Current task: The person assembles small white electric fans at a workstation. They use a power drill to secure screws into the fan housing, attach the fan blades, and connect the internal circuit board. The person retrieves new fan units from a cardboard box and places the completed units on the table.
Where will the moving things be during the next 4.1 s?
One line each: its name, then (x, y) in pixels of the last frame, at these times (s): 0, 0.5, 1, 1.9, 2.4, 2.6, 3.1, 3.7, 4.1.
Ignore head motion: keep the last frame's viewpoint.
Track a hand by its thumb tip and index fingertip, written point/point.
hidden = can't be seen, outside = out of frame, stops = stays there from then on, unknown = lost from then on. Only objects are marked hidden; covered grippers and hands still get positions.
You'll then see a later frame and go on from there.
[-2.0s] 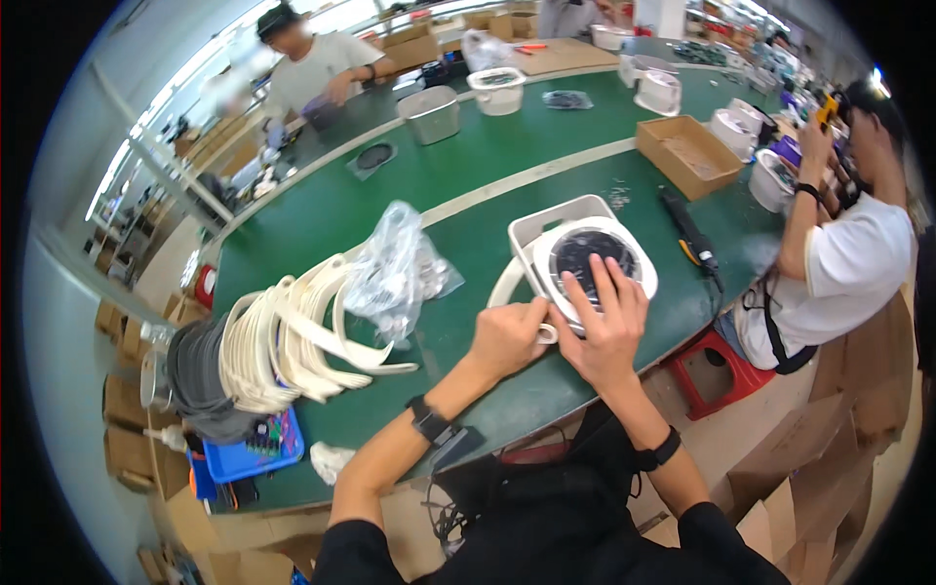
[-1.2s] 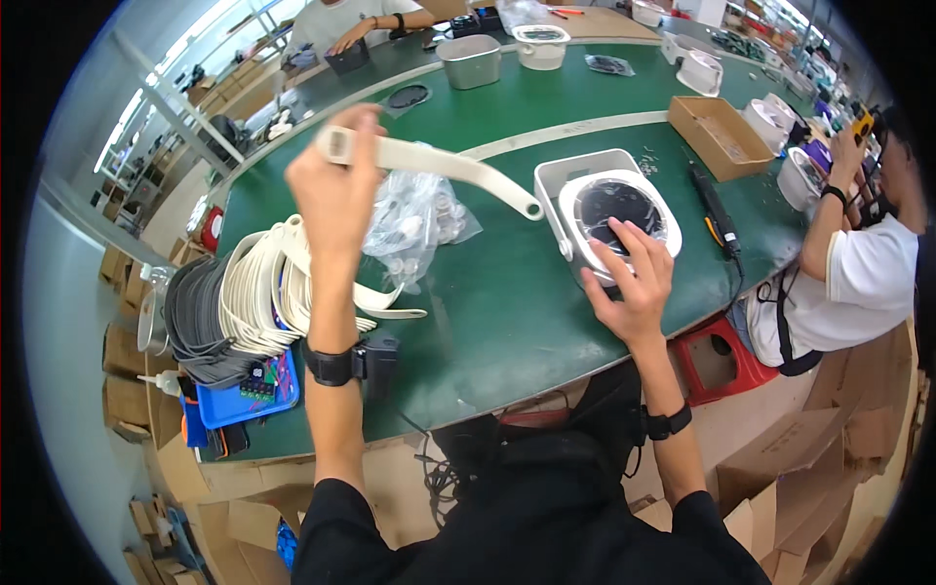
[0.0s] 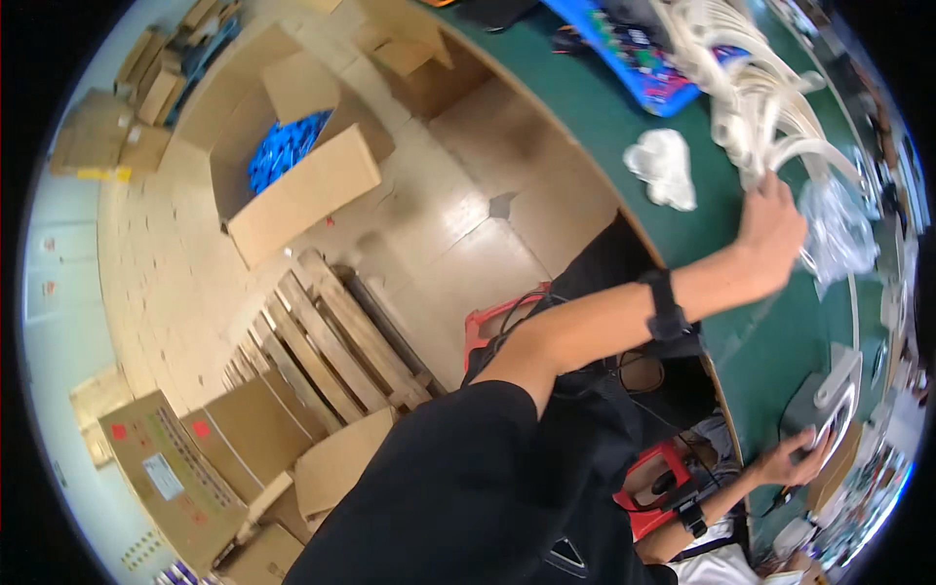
clear plastic bag of caps: (837, 231) (837, 231) (824, 237) (825, 278) (822, 274) (815, 274) (809, 281) (814, 280) (811, 303)
bunch of cream handle straps: (775, 143) (774, 146) (773, 150) (806, 103) (797, 154) (822, 137) (799, 80) (802, 134) (866, 199)
left hand: (781, 258)/(779, 230) (785, 286)/(789, 271) (769, 221)/(768, 215) (783, 119)/(778, 103) (782, 159)/(788, 137) (804, 130)/(818, 126) (783, 88)/(778, 69) (762, 114)/(803, 126) (869, 320)/(875, 315)
right hand: (819, 427)/(830, 428) (820, 431)/(832, 431) (814, 265)/(822, 264) (810, 326)/(827, 308) (806, 321)/(818, 305) (808, 317)/(814, 308) (815, 324)/(814, 316) (813, 319)/(820, 308) (820, 448)/(827, 441)

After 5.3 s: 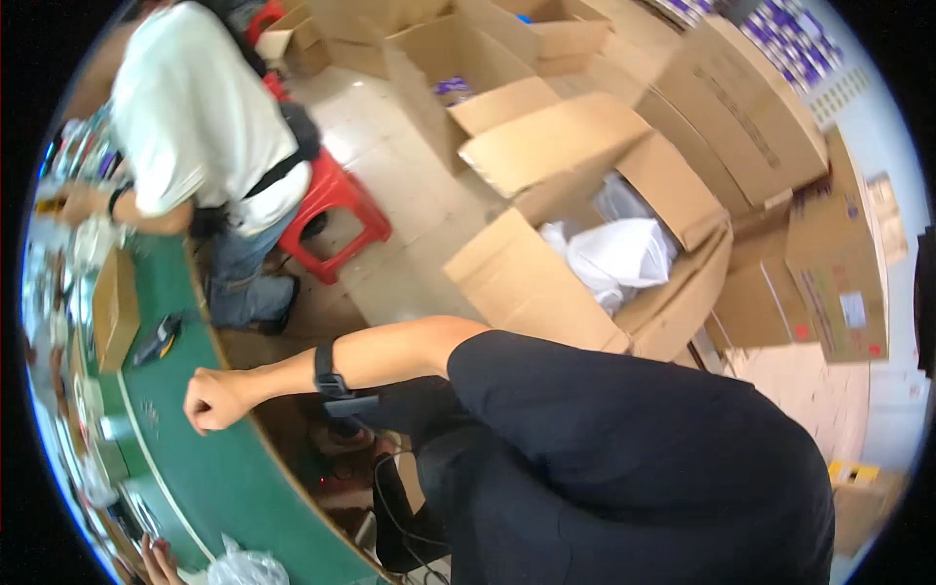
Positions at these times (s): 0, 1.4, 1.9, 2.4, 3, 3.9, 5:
silver fan with white stand: hidden (615, 251) (597, 258) (590, 225) (535, 217) (450, 311) (413, 385)
white wrapping bag: (622, 205) (622, 205) (555, 233) (531, 210) (519, 210) (439, 262) (472, 294)
left hand: (155, 548)/(156, 540) (239, 530)/(227, 532) unknown
right hand: (206, 425)/(208, 436) (611, 260)/(616, 239) (605, 263)/(614, 244) (613, 205)/(607, 205) (582, 182)/(560, 179) (497, 239)/(479, 220) (617, 196)/(533, 180)

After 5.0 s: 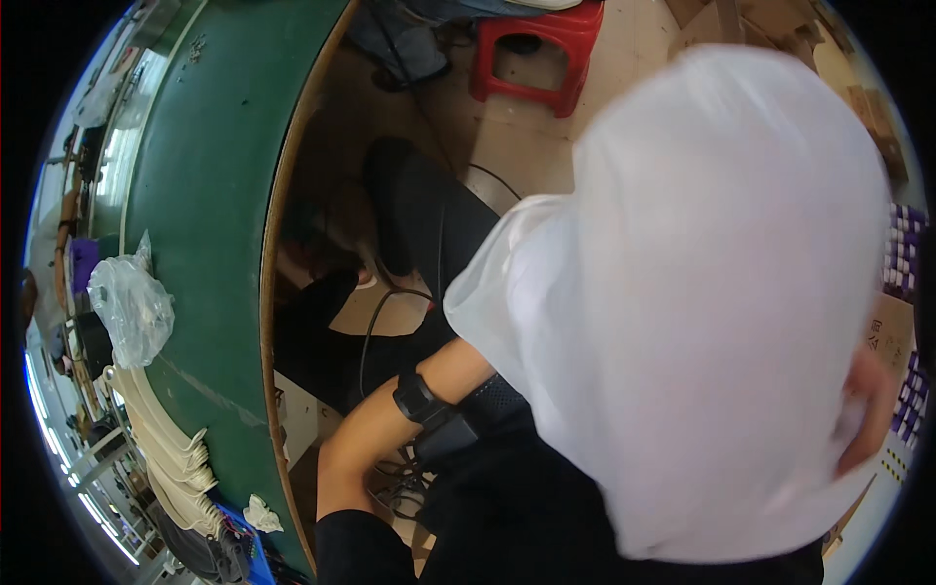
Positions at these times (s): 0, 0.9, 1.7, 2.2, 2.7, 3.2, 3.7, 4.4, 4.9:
silver fan with white stand: (563, 300) (516, 384) (555, 359) (583, 340) (215, 496) (167, 456) (111, 293) (131, 202) (125, 178)
white wrapping bag: (702, 307) (634, 452) (651, 258) (745, 366) hidden hidden hidden hidden hidden
cream handle strap: hidden hidden hidden (650, 215) (156, 409) (109, 366) (101, 241) (172, 185) (172, 254)
left hand: (593, 341)/(635, 275) (511, 423)/(602, 355) (479, 342)/(446, 210) (486, 419)/(478, 245) (321, 555)/(193, 547) (247, 490)/(129, 450) (203, 322)/(78, 329) (212, 245)/(118, 219) (168, 232)/(90, 208)
right hand: (870, 445)/(883, 374) (819, 364)/(795, 409) (807, 244)/(781, 202) (729, 372)/(733, 365) (485, 183)/(444, 181) (136, 418)/(105, 360) (114, 323)/(105, 194) (155, 257)/(198, 162) (154, 277)/(177, 271)

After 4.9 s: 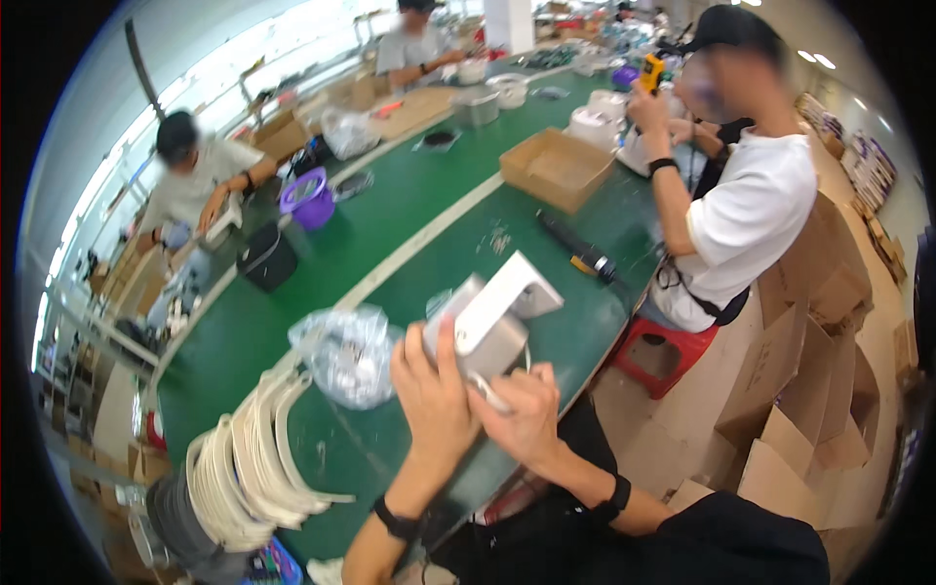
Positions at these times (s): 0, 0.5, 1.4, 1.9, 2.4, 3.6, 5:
clear plastic bag of caps: (348, 355) (348, 355) (348, 355) (348, 355) (348, 355) (348, 355) (368, 366)
silver fan with white stand: (483, 329) (430, 344) (408, 324) (370, 293) (344, 368) (398, 462) (432, 467)
cream handle strap: (494, 395) (548, 355) (514, 316) (497, 328) (504, 297) (526, 303) hidden
small round silver cap: hidden hidden hidden (453, 305) (453, 305) (453, 305) (419, 301)
left hand: (478, 374)/(451, 319) (429, 355)/(370, 311) (377, 323)/(349, 306) (318, 305)/(333, 296) (288, 390)/(268, 354) (385, 505)/(324, 460) (336, 389)/(349, 359)
right hand: (470, 394)/(489, 403) (539, 388)/(548, 381) (468, 355)/(464, 341) (450, 363)/(451, 356) (465, 352)/(473, 338) (620, 312)/(620, 279) (430, 324)/(423, 305)

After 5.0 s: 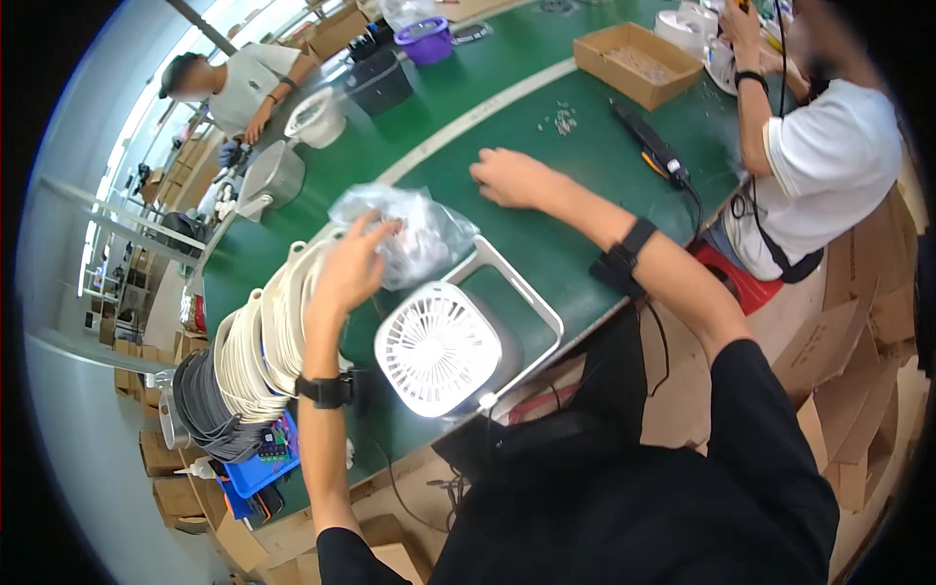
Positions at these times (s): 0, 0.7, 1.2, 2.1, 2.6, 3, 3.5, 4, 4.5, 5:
clear plastic bag of caps: (409, 234) (419, 227) (363, 202) stops
silver fan with white stand: (446, 348) (446, 348) (451, 348) (242, 255) (231, 256) (231, 256) hidden hidden hidden hidden
white fan housing with circuit board: (317, 117) (317, 117) (317, 117) (317, 117) (317, 117) (358, 62) outside (521, 315) (482, 269) (487, 230)
black and orange electric screwdriver: (649, 142) (649, 142) (649, 142) (649, 142) (649, 142) (649, 142) (649, 142) (637, 157) (626, 179) (609, 53)
left hand: (373, 257)/(391, 226) (401, 246)/(402, 236) (460, 425)/(433, 322) (244, 247)/(201, 253) (324, 119)/(320, 117) (358, 95)/(351, 87) (358, 44)/(349, 52) (460, 295)/(453, 281) (505, 332)/(509, 326) (502, 299)/(467, 200)
right hand: (484, 199)/(480, 180) (493, 186)/(488, 177) (523, 341)/(481, 288) (599, 284)/(593, 277) (603, 300)/(594, 292) (602, 313)/(596, 301) (640, 257)/(630, 249) (671, 176)/(629, 164) (647, 200)/(604, 184) outside

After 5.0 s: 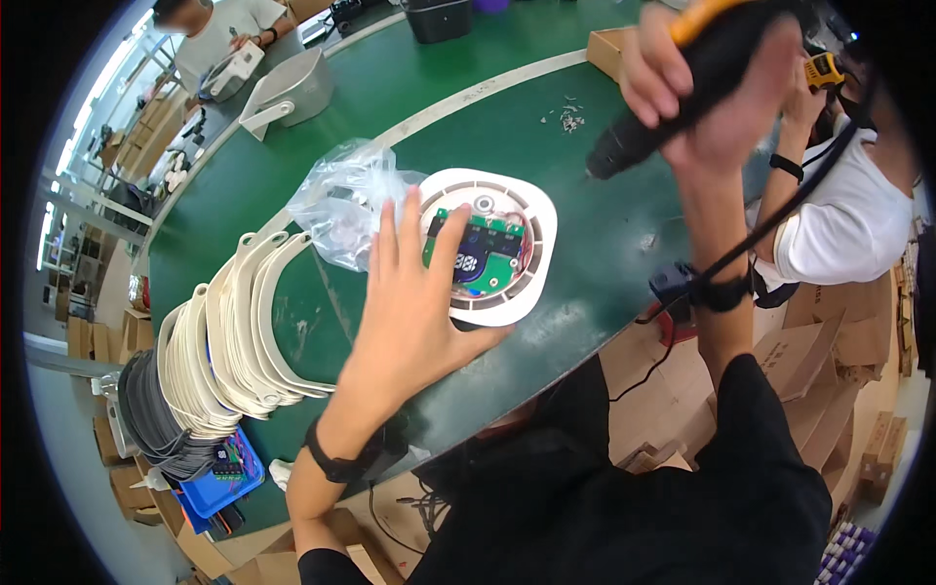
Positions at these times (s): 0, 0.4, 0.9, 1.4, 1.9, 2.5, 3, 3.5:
white fan housing with circuit board: (480, 246) (466, 202) (452, 178) (442, 182) (465, 198) stops
black and orange electric screwdriver: (695, 76) (564, 33) (528, 25) outside (503, 41) (504, 69) (497, 73) (486, 78)
left hand: (487, 323)/(459, 207) (505, 255)/(445, 149) (490, 175)/(438, 76) (496, 182)/(470, 121) (467, 266)/(445, 148) (456, 270)/(449, 145) stops
right hand: (789, 43)/outside outside outside outside outside outside/(429, 12) outside/(440, 14) (448, 1)/(442, 32)

